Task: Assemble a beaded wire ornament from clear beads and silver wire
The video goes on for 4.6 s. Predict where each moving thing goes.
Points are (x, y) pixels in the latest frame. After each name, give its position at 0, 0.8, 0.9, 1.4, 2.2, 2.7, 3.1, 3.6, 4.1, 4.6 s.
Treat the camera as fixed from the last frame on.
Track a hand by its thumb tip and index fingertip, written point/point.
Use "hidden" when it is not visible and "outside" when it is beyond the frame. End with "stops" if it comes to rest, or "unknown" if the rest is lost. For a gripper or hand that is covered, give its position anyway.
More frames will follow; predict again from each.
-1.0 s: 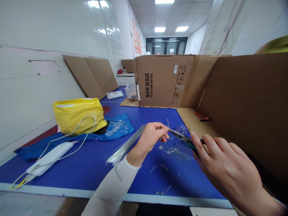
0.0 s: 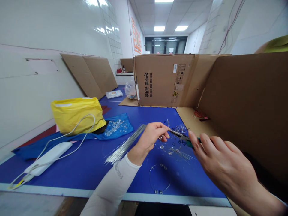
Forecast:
green-handled needle-nose pliers: (188, 140) (190, 141) (189, 141) (189, 141) (188, 142) (187, 141) (187, 142) (188, 141) (195, 128) (183, 121)
silver wire ornament with clear beads: (168, 145) (168, 145) (167, 144) (168, 143) (167, 143) (167, 144) (167, 144) (168, 144) (173, 151) (174, 153)
left hand: (169, 129)/(169, 132) (168, 129)/(170, 132) (169, 129)/(170, 132) (170, 128)/(170, 132) (169, 129)/(169, 133) (168, 130)/(169, 134) (168, 131)/(168, 135) (170, 130)/(169, 134) (175, 134)/(174, 137) (178, 138)/(175, 140)
right hand: (207, 147)/(191, 134) (197, 148)/(194, 133) (199, 147)/(194, 133) (202, 148)/(192, 133) (199, 148)/(192, 134) (203, 149)/(192, 134) (204, 148)/(192, 134) (205, 149)/(192, 135) (192, 136)/(190, 128) (176, 131)/(177, 127)

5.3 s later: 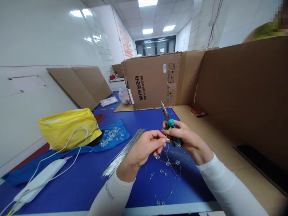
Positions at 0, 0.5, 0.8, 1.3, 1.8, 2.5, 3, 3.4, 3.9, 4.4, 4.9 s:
green-handled needle-nose pliers: (169, 121) (170, 121) (170, 121) (172, 127) (167, 132) (164, 132) (165, 132) (167, 134) (172, 136) (176, 140) (176, 136)
silver wire ornament with clear beads: (168, 156) (169, 155) (170, 156) (158, 147) (148, 141) (144, 144) (144, 144) (146, 145) (148, 146) (150, 147) (153, 147)
left hand: (170, 139)/(166, 143) (171, 141)/(166, 145) (170, 141)/(166, 146) (158, 132)/(157, 135) (146, 125)/(145, 129) (145, 127)/(142, 132) (145, 128)/(143, 131) (148, 130)/(147, 133) (150, 132)/(153, 136) (152, 136)/(156, 141) (151, 134)/(154, 137)
right hand: (164, 132)/(163, 127) (165, 133)/(164, 128) (165, 133)/(165, 129) (170, 132)/(169, 125) (170, 134)/(168, 128) (171, 132)/(166, 127) (172, 133)/(167, 127) (174, 134)/(170, 131) (176, 138)/(174, 134) (179, 141)/(174, 137) (178, 139)/(172, 134)

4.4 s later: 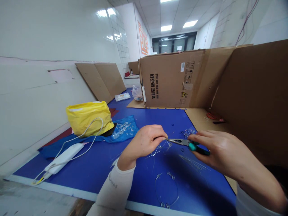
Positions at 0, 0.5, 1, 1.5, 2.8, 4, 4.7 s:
green-handled needle-nose pliers: (190, 144) (191, 140) (187, 124) (192, 123) (192, 122) (194, 121) (193, 126)
silver wire ornament with clear beads: (161, 147) (164, 147) (173, 154) (177, 154) (183, 157) (186, 161) (172, 143)
left hand: (165, 136)/(168, 141) (164, 133)/(166, 137) (175, 138)/(176, 141) (177, 142)/(181, 146) (183, 144)/(184, 144) (187, 143)/(184, 144) (170, 130)/(171, 131)
right hand: (194, 146)/(188, 140) (193, 144)/(186, 137) (183, 131)/(181, 124) (183, 132)/(185, 130) (182, 127)/(184, 126) (185, 128)/(186, 127) (185, 130)/(186, 124)

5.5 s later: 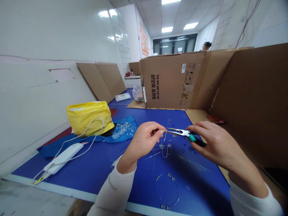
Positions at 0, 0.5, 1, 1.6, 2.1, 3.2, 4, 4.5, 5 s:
silver wire ornament with clear beads: (165, 145) (165, 145) (166, 143) (167, 148) (167, 148) (166, 144) (164, 150) (161, 148) (161, 150)
right hand: (191, 137)/(186, 132) (188, 140)/(183, 134) (185, 140)/(182, 138) (185, 141)/(182, 137) (185, 141)/(182, 138) (189, 140)/(183, 135) (188, 138)/(186, 134) (192, 142)/(189, 135) (192, 143)/(191, 138)

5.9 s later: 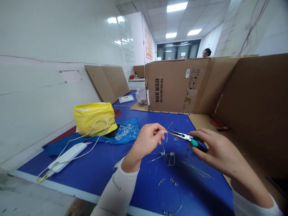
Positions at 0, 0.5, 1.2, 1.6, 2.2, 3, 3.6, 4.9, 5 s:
silver wire ornament with clear beads: (167, 152) (167, 153) (168, 155) stops
left hand: (165, 131)/(166, 135) (166, 134)/(167, 139) stops
right hand: (192, 143)/(188, 137) (192, 144)/(187, 138) (191, 143)/(188, 137) (190, 144)/(189, 138) (193, 142)/(191, 136) (193, 145)/(191, 138) (194, 146)/(192, 140) (195, 146)/(193, 142) (195, 145)/(194, 142)

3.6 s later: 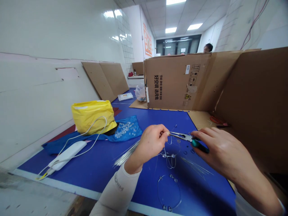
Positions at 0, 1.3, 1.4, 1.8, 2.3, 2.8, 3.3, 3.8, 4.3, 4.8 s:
green-handled needle-nose pliers: (192, 139) (190, 140) (190, 140) (195, 138) (196, 135) (203, 128) (209, 125) (212, 125) (215, 125) (210, 126)
silver wire ornament with clear beads: (169, 154) (169, 153) (169, 153) (170, 154) (174, 157) (180, 157) (183, 158) (186, 152) (186, 160) (187, 165)
left hand: (166, 133)/(168, 139) (166, 133)/(167, 137) (166, 133)/(167, 137) (167, 131)/(167, 136) (175, 139)/(176, 143) (179, 143)/(182, 147) (180, 142)/(182, 142) (179, 138)/(181, 134) (183, 140)/(183, 143) (185, 146)/(190, 147)
right hand: (194, 143)/(191, 137) (194, 143)/(193, 139) (194, 142)/(193, 139) (195, 141)/(193, 135) (189, 139)/(184, 130) (191, 135)/(191, 137) (197, 133)/(198, 131) (199, 131)/(200, 129) (200, 132)/(202, 131) (196, 133)/(198, 131)

